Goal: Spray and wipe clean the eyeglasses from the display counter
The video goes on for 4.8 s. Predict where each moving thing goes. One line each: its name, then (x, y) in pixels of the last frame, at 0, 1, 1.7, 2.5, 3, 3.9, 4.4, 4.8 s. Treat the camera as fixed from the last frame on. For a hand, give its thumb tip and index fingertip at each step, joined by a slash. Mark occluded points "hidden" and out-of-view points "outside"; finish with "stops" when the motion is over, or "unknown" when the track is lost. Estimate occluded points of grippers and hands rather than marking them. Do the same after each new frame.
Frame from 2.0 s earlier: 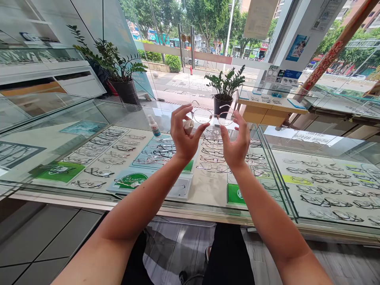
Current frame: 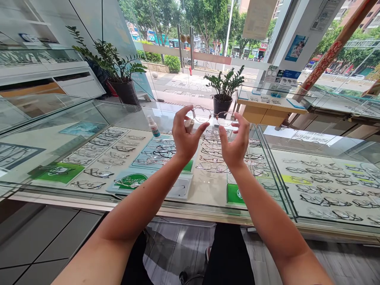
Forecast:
thin metal-rimmed eyeglasses: (214, 116) (212, 117) (212, 118) (212, 120) (212, 120) (214, 126) stops
beige cleaning cloth: (189, 124) (189, 124) (192, 124) (192, 124) (192, 124) (198, 139) (194, 138) (198, 130)
left hand: (209, 125)/(193, 108) (207, 123)/(195, 108) (209, 123)/(199, 110) (208, 122)/(199, 108) (209, 123)/(201, 110) (208, 123)/(206, 127) (208, 123)/(204, 126) (211, 126)/(207, 124)
right hand: (221, 128)/(233, 112) (233, 121)/(230, 118) (233, 120)/(230, 121) (232, 121)/(229, 122) (233, 123)/(230, 121) (222, 129)/(220, 132) (220, 129)/(217, 133) (219, 129)/(217, 132)

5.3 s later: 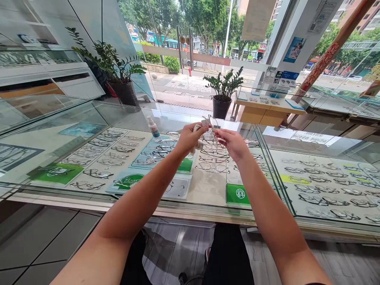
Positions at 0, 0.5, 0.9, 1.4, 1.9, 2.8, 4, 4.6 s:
thin metal-rimmed eyeglasses: (211, 125) (214, 125) (209, 120) (211, 125) (213, 125) (247, 142) hidden hidden
dark-rimmed eyeglasses: hidden hidden hidden hidden hidden hidden (249, 138) (221, 129)
beige cleaning cloth: (198, 138) (199, 135) (198, 144) (197, 131) (200, 134) hidden hidden (211, 135)
left hand: (210, 126)/(208, 131) (217, 133)/(212, 136) (218, 131)/(212, 135) (210, 131)/(207, 133) (209, 131)/(208, 132) (242, 144)/(239, 147) (243, 138)/(241, 140) (224, 128)/(218, 131)
right hand: (216, 131)/(215, 131) (219, 127)/(217, 128) (214, 132)/(210, 131) (241, 125)/(235, 128) (281, 137)/(274, 140) (263, 141)/(269, 138) stops

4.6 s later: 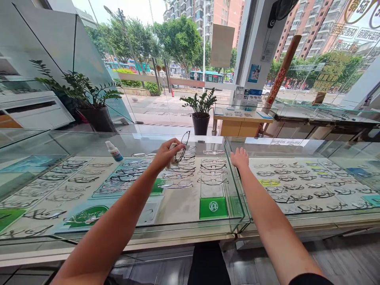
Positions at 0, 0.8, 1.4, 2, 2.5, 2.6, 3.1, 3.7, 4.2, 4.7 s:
dark-rimmed eyeglasses: (182, 147) (180, 148) (183, 145) (189, 146) (185, 144) (183, 144) (183, 143) (187, 139) (197, 136) (195, 137)
beige cleaning cloth: (173, 154) (148, 159) (156, 153) (163, 155) (160, 158) (156, 158) (156, 157) (155, 164) (169, 170) (168, 173)
left hand: (184, 146)/(181, 150) (182, 144)/(180, 147) (182, 144)/(181, 148) (189, 149)/(186, 152) (182, 143)/(181, 147) (179, 141)/(178, 145) (182, 142)/(181, 146) (186, 147)/(183, 145) (185, 155)/(186, 150) (143, 143)/(124, 138)
right hand: (232, 152)/(238, 149) (182, 148)/(184, 152) (197, 143)/(197, 143) (193, 144)/(202, 136) (200, 148)/(205, 134) (200, 149)/(204, 136) (186, 150)/(190, 143) (180, 150)/(181, 143) (190, 145)/(192, 138) (191, 146)/(191, 140)

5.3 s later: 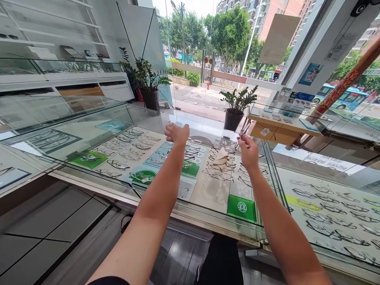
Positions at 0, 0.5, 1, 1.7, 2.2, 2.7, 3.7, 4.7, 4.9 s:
dark-rimmed eyeglasses: (244, 131) (243, 136) (245, 137) (245, 138) (237, 139) (238, 139) (245, 141) stops
small spray bottle: (173, 129) (206, 119) (228, 134) (222, 135) (227, 139) (229, 139) (209, 130) (213, 134) (213, 134)
left hand: (188, 126)/(177, 122) (209, 123)/(209, 114) (231, 129)/(227, 128) (210, 114)/(217, 137) (229, 126)/(225, 143) (231, 128)/(226, 145) (210, 133)/(210, 132) (212, 135)/(209, 125) (225, 140)/(221, 138)
right hand: (240, 140)/(238, 135) (244, 136)/(238, 137) (248, 135)/(242, 137) (247, 135)/(240, 138) (238, 138)/(233, 144) (239, 137)/(234, 143) (244, 135)/(239, 139) stops

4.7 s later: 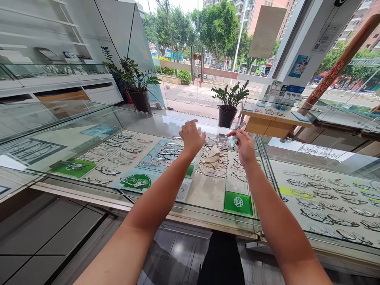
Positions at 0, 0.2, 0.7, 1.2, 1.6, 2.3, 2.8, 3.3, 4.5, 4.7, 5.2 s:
beige cleaning cloth: (213, 157) (213, 157) (211, 158) (214, 151) (219, 142) (217, 147) (225, 153) (221, 152) (221, 147) (221, 147) (217, 143)
left hand: (203, 133)/(199, 123) (216, 137)/(212, 136) (212, 154)/(215, 151) unknown
right hand: (235, 130)/(230, 135) (235, 130)/(230, 135) (234, 130)/(230, 135) (234, 130)/(230, 135) (236, 128)/(233, 133) (239, 128)/(234, 133) (240, 127)/(236, 134) stops

